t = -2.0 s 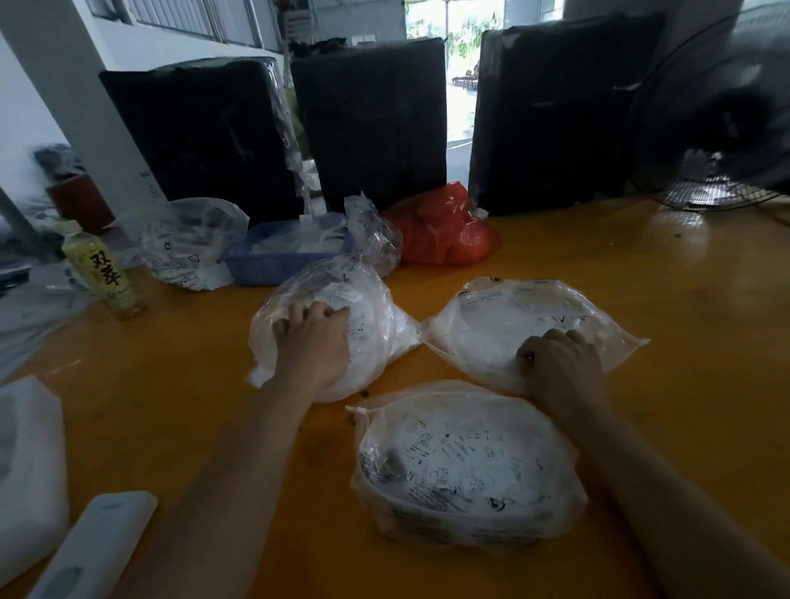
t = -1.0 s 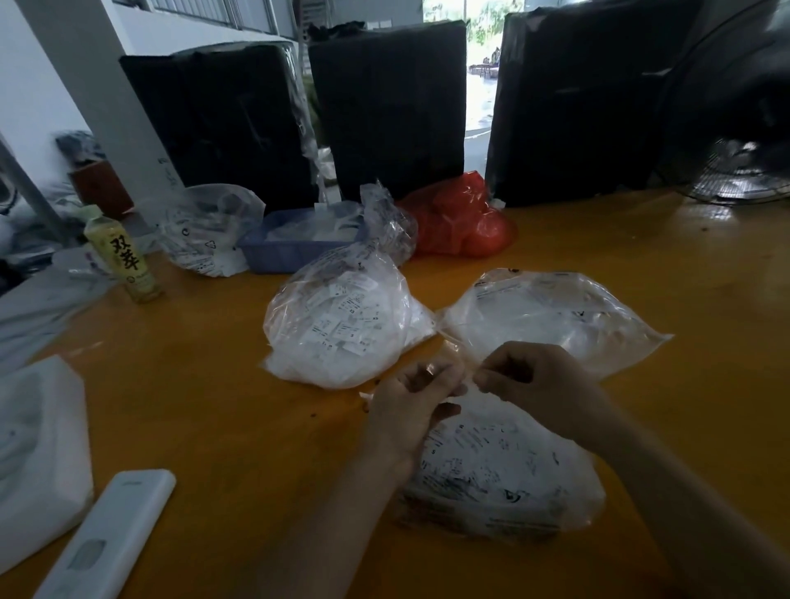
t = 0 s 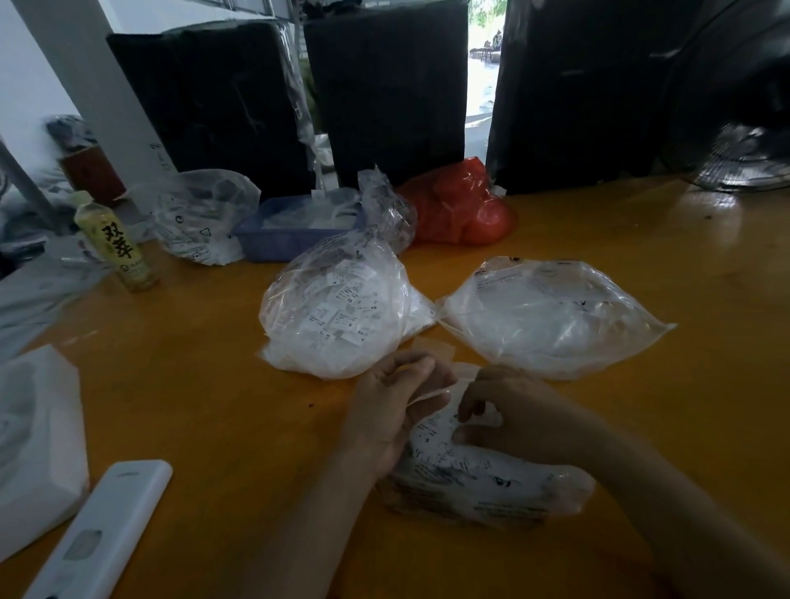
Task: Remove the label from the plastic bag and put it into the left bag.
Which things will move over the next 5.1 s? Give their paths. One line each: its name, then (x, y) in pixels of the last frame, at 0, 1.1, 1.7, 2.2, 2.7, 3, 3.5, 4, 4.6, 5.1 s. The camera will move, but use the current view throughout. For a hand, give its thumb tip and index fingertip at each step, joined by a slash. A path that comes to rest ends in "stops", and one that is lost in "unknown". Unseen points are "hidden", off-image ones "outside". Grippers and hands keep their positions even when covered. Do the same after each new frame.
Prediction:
white printed label: hidden (478, 342) (462, 367) (462, 378) (451, 373) (428, 325) hidden hidden (298, 301) (298, 301)
small clear plastic sleeve: (431, 362) (441, 373) (446, 378) (451, 385) (447, 377) (427, 325) hidden hidden hidden hidden
small clear plastic sleeve: hidden hidden hidden hidden hidden hidden hidden hidden (538, 338) (474, 350)
left hand: (431, 360)/(435, 355) (447, 369)/(450, 355) (445, 363)/(450, 358) (446, 365)/(452, 356) (454, 365)/(454, 349) (423, 336)/(421, 298) (345, 282)/(333, 279) (347, 272)/(332, 268) (431, 352)/(450, 363) (461, 358)/(449, 325)
right hand: (451, 436)/(456, 417) (496, 344)/(495, 333) (484, 357)/(476, 348) (473, 364)/(479, 352) (470, 368)/(469, 360) (505, 331)/(493, 324) (529, 322)/(520, 319) (542, 338)/(536, 335) (530, 333)/(536, 332) (492, 336)/(492, 354)

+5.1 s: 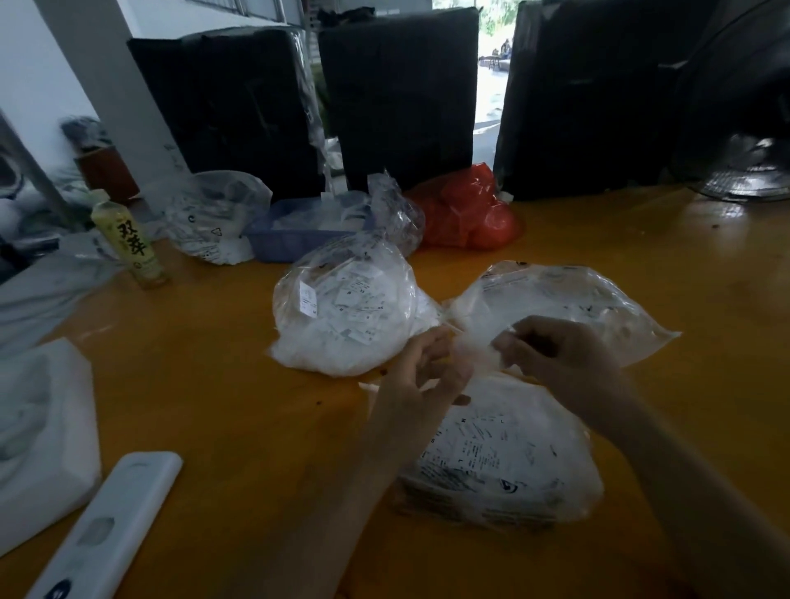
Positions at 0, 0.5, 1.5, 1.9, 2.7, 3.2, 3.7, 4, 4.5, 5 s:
white printed label: hidden hidden hidden hidden hidden (497, 364) (508, 380) (501, 355) (501, 345) (487, 370)
small clear plastic sleeve: (481, 351) (464, 362) (458, 363) (456, 369) (435, 375) (445, 382) (452, 374) (442, 363) (453, 373) (460, 384)
left hand: (468, 358)/(457, 326) (458, 372)/(451, 356) (457, 374)/(454, 360) (458, 369)/(454, 371) (430, 355)/(432, 350) (462, 376)/(447, 362) (456, 373)/(454, 365) (441, 366)/(442, 358) (453, 370)/(459, 356) (457, 370)/(459, 358)
right hand: (499, 337)/(499, 354) (486, 346)/(488, 363) (470, 359)/(473, 364) (469, 370)/(472, 371) (470, 465)/(468, 431) (491, 352)/(482, 352) (474, 375)/(485, 389) (494, 356)/(490, 323) (498, 340)/(498, 328) (485, 364)/(473, 347)

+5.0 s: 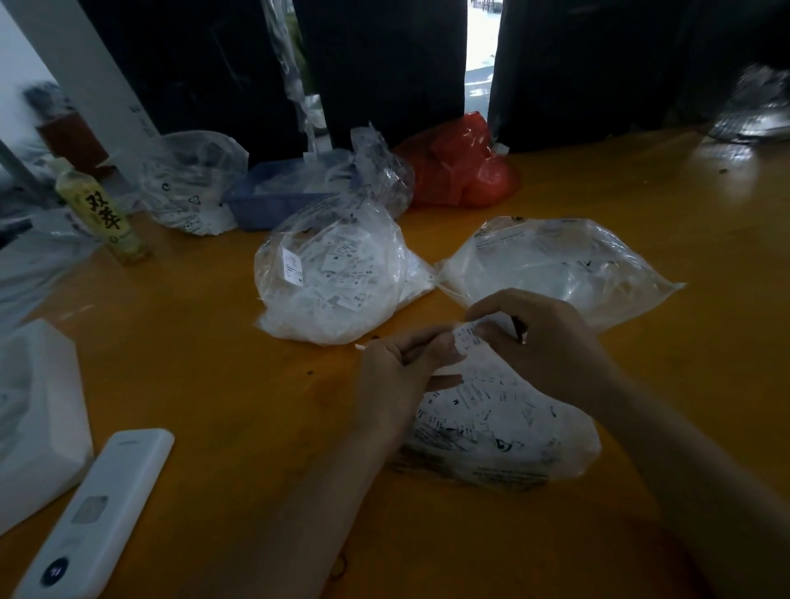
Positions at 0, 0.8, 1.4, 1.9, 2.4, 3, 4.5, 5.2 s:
white printed label: (481, 331) (450, 347) (369, 264) hidden hidden hidden hidden hidden
small clear plastic sleeve: (453, 347) (447, 349) (369, 264) hidden hidden hidden hidden hidden
left hand: (449, 332)/(452, 320) (440, 326)/(443, 313) (364, 273)/(362, 238) (332, 268)/(316, 264) (399, 270)/(405, 259) (457, 320)/(474, 316) (466, 295)/(476, 320) (457, 308)/(462, 312)
right hand: (479, 325)/(465, 308) (469, 325)/(465, 321) (515, 285)/(513, 280) (528, 307)/(529, 278) (553, 276)/(551, 277) (547, 274)/(577, 319) (475, 325)/(482, 332) (471, 318)/(474, 335)

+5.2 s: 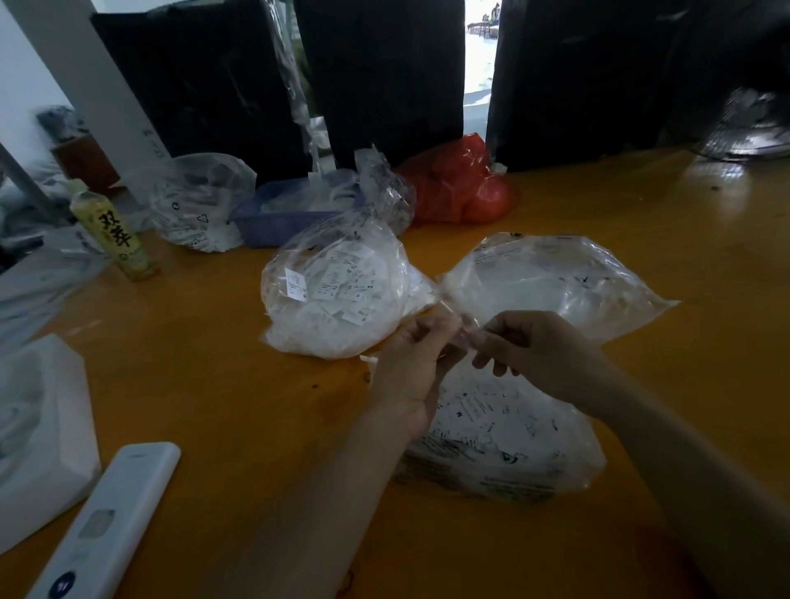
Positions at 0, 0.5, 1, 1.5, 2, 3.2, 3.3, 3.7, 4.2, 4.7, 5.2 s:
white printed label: hidden hidden hidden (509, 372) (503, 341) (466, 335) (464, 338) (466, 341) (457, 345) hidden hidden
small clear plastic sleeve: (457, 325) (439, 336) (435, 349) (429, 348) (434, 344) (449, 357) (449, 357) (454, 359) (452, 353) hidden hidden
left hand: (459, 322)/(464, 326) (449, 336)/(447, 338) (430, 334)/(444, 338) (432, 341)/(432, 338) (431, 339)/(435, 335) (455, 356)/(451, 342) (451, 354)/(450, 339) (449, 354)/(448, 339) (449, 351)/(443, 330) (343, 272)/(347, 263) (352, 259)/(357, 244)
right hand: (473, 332)/(476, 348) (468, 419)/(466, 394) (473, 417)/(462, 386) (482, 380)/(486, 380) (494, 347)/(491, 355) (485, 326)/(494, 318) (485, 328)/(491, 320) (476, 336)/(482, 307) (476, 339)/(475, 327) (529, 295)/(524, 296) (528, 324)/(523, 317)

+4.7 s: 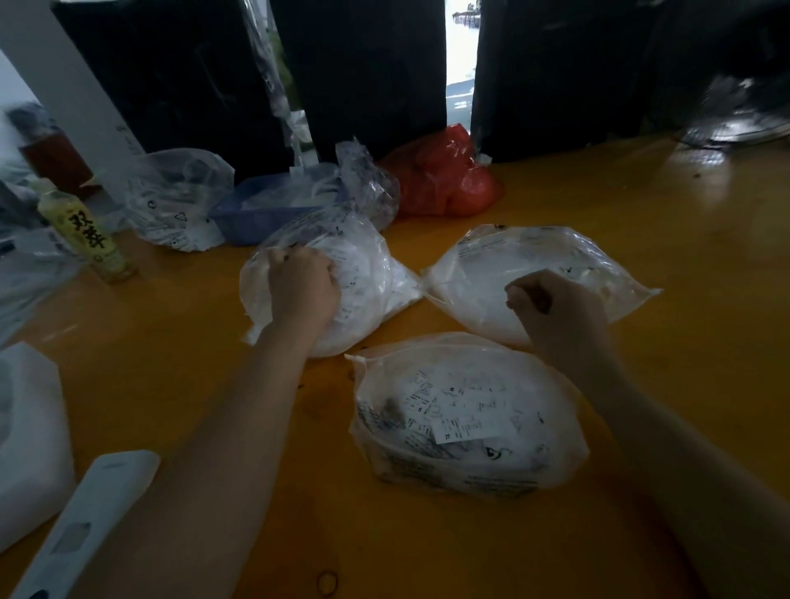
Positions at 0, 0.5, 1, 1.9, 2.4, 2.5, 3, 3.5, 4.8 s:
white printed label: (467, 427) (467, 427) (467, 427) (467, 427) (473, 399) (474, 372) (480, 306) (469, 317) (460, 327)
small clear plastic sleeve: hidden hidden (490, 302) (447, 353) (424, 335) (424, 335) (429, 343) (437, 347) (439, 349)
left hand: (325, 269)/(329, 259) (334, 255)/(339, 239) (430, 322)/(441, 304) (445, 346)/(441, 340) (417, 341)/(414, 333) (416, 343)/(415, 333) (426, 347)/(431, 338) (428, 344)/(432, 334) (451, 345)/(441, 333)
right hand: (513, 287)/(509, 288) (513, 316)/(509, 309) (501, 285)/(496, 292) (453, 334)/(459, 360) (455, 414)/(455, 394) (458, 383)/(462, 367) (489, 298)/(481, 286) (474, 311)/(468, 296) (473, 317)/(462, 305)

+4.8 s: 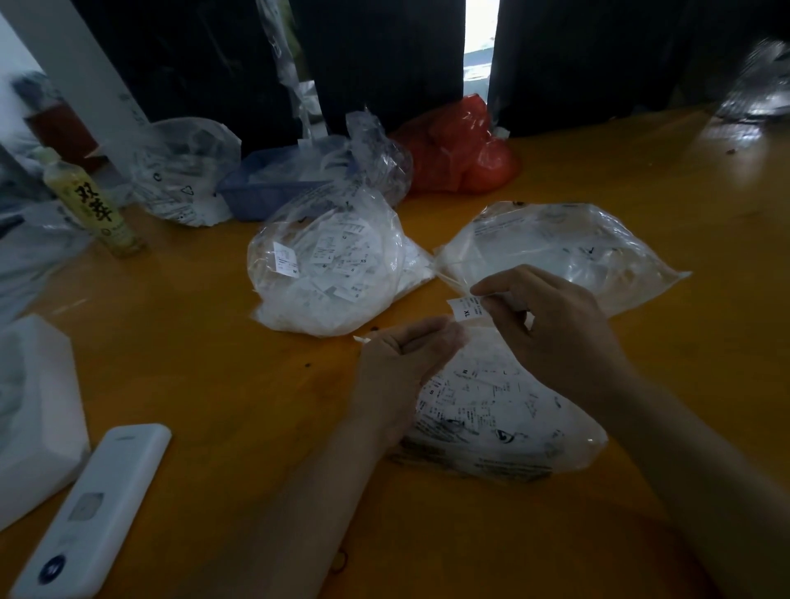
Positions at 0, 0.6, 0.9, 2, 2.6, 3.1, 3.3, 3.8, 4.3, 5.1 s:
white printed label: (476, 308) (471, 320) (468, 324) (442, 342) (362, 256) hidden hidden hidden hidden hidden
small clear plastic sleeve: (453, 331) (451, 338) (452, 339) (440, 344) (361, 258) hidden hidden hidden hidden hidden
small clear plastic sleeve: hidden hidden hidden hidden hidden hidden hidden (527, 265) (461, 307) (425, 324)
left hand: (466, 327)/(455, 314) (442, 316)/(447, 316) (445, 321)/(445, 314) (441, 315)/(438, 309) (368, 267)/(378, 244) (335, 252)/(330, 241) (337, 246)/(332, 227) (427, 291)/(434, 281) (453, 305)/(469, 303) (427, 304)/(436, 300)
right hand: (489, 297)/(478, 286) (487, 305)/(471, 294) (482, 312)/(467, 298) (449, 336)/(448, 316) (536, 264)/(531, 258) (547, 275)/(542, 272) (536, 286)/(530, 276) (539, 252)/(531, 263) (485, 293)/(476, 327) (466, 348)/(475, 348)

